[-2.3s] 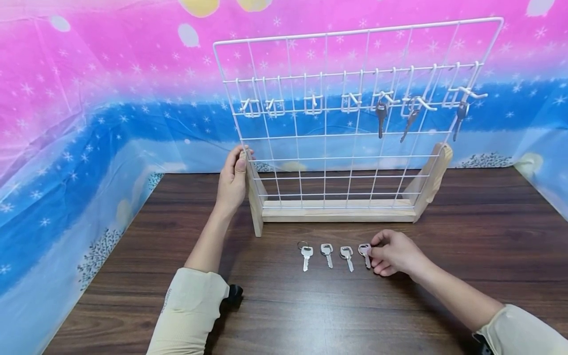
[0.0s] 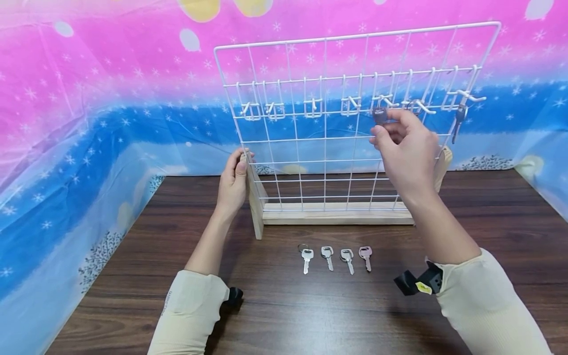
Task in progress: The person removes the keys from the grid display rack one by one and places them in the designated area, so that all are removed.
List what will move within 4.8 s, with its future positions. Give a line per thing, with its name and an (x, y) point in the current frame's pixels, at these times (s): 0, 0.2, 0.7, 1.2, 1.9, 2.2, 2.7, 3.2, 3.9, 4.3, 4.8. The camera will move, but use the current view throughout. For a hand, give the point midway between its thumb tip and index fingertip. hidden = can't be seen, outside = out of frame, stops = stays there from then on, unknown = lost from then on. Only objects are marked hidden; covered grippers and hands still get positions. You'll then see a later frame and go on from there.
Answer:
silver key with ring: (380, 120) (381, 121) (384, 126) (392, 129) (405, 127) (403, 136) (411, 170) (411, 206) (394, 237) (389, 244) (387, 254)
right hand: (368, 122) (369, 123) (372, 129) (380, 132) (390, 129) (388, 140) (395, 172) (398, 206) (384, 236) (378, 243) (375, 254)

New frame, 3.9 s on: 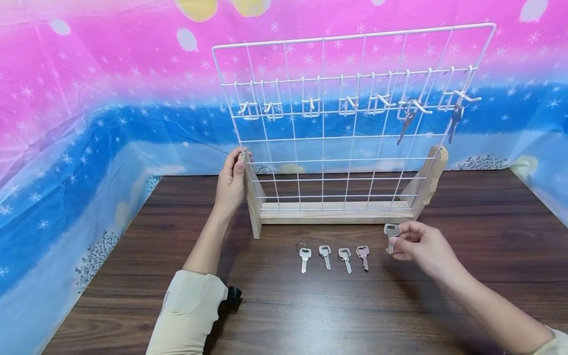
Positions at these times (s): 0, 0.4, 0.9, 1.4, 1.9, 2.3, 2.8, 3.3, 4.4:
silver key with ring: (391, 236) (386, 243) (384, 253) stops
right hand: (381, 235) (375, 242) (373, 253) (369, 254) (369, 252) (370, 252) (370, 251) (370, 249) (392, 161)

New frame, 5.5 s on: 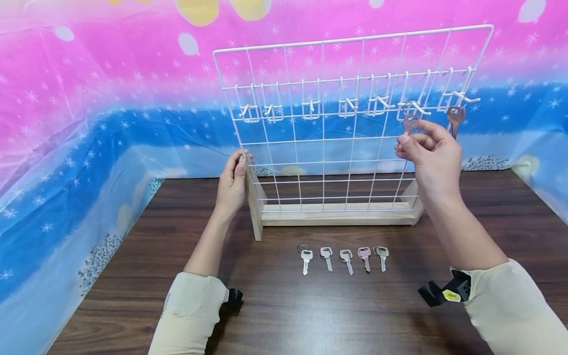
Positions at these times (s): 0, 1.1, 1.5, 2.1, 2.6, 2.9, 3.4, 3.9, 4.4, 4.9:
silver key with ring: (408, 128) (417, 139) (423, 141) (423, 147) (415, 174) (420, 194) (427, 216) (419, 234) (411, 246) (408, 255)
right hand: (393, 131) (402, 147) (407, 149) (407, 153) (404, 179) (408, 196) (415, 217) (406, 234) (399, 245) (397, 252)

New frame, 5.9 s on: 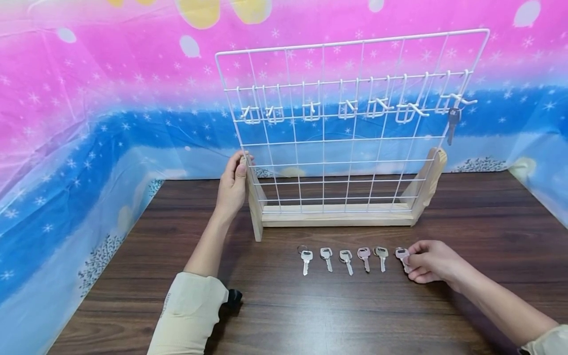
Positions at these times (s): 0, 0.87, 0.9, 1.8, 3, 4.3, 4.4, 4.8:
silver key with ring: (453, 123) (453, 123) (453, 123) (453, 123) (453, 124) (481, 129) (480, 132) (466, 159)
right hand: (393, 256) (393, 255) (393, 255) (417, 187) (442, 124) (470, 131) (468, 133) (454, 158)

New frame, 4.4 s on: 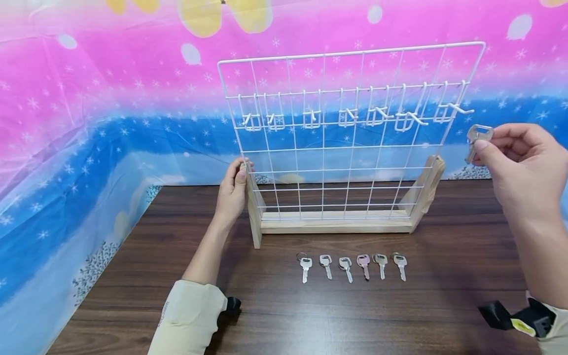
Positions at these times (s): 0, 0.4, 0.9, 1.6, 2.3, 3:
silver key with ring: (477, 140) (463, 166) (442, 206) (418, 248) (421, 263) (419, 264)
right hand: (466, 141) (452, 165) (431, 203) (408, 242) (411, 259) (409, 261)

